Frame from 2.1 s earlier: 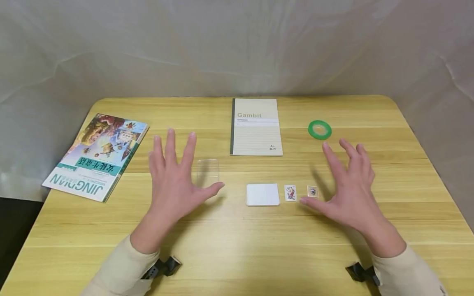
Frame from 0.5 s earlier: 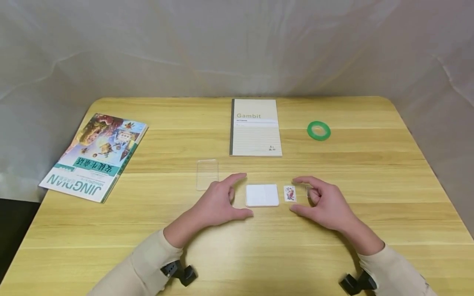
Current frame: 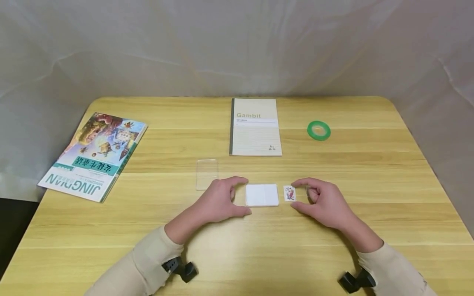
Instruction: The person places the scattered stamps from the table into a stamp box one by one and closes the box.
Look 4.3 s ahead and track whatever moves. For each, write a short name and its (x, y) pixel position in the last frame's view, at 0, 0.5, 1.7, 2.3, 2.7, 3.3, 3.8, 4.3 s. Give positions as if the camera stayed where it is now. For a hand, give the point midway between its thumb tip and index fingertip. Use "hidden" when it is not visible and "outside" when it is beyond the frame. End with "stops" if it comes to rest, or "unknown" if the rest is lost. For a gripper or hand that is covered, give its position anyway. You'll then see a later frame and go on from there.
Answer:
white stamp with red figure: (290, 193) (289, 193) (282, 193) (271, 193) (266, 192) (259, 192) stops
right hand: (293, 196) (292, 195) (284, 195) (274, 194) (269, 193) (262, 194) stops

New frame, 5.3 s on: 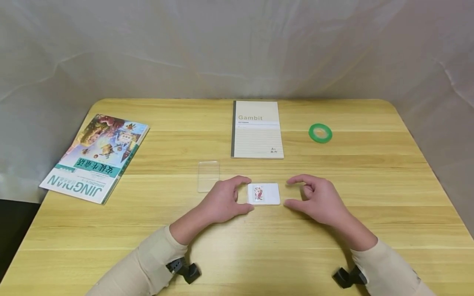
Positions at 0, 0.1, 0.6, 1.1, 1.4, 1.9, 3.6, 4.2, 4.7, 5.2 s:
tan stamp with dark round design: (314, 195) (314, 195) (314, 195) (314, 195) (314, 194) (314, 196) (313, 197) (312, 197) (301, 194) (288, 194)
right hand: (287, 194) (291, 193) (302, 195) (310, 197) (312, 197) (312, 198) (313, 199) (312, 198) (302, 195) (290, 194)

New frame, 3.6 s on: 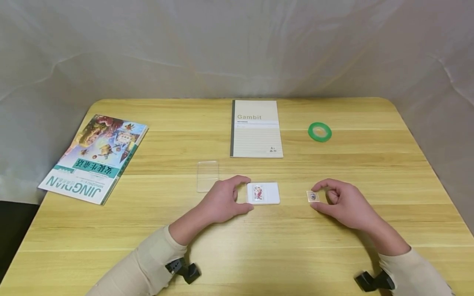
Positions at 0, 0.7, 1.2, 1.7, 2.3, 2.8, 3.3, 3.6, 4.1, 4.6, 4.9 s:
tan stamp with dark round design: (313, 197) (311, 196) (300, 194) (287, 193) (278, 194) (274, 193) stops
right hand: (312, 198) (311, 197) (302, 194) (289, 194) (280, 194) (275, 194) stops

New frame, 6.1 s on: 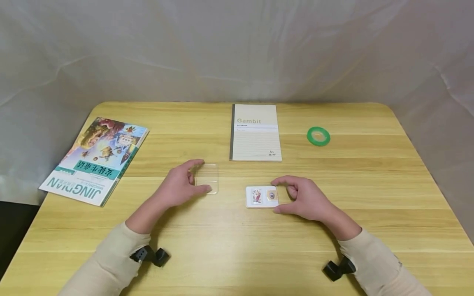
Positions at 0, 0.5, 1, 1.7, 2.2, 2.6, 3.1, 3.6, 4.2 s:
clear plastic box lid: (207, 178) (207, 180) (210, 183) (212, 185) (212, 184) (212, 184) (221, 182) (234, 182) (250, 186)
left hand: (209, 174) (207, 174) (207, 175) (213, 179) (210, 182) (209, 186) (217, 185) (230, 185) (245, 189)

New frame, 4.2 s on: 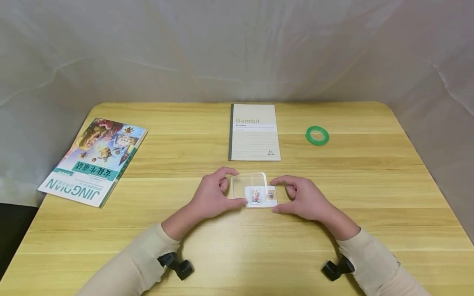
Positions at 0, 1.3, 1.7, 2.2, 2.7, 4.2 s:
clear plastic box lid: (249, 186) (260, 194) stops
left hand: (244, 189) (256, 195) stops

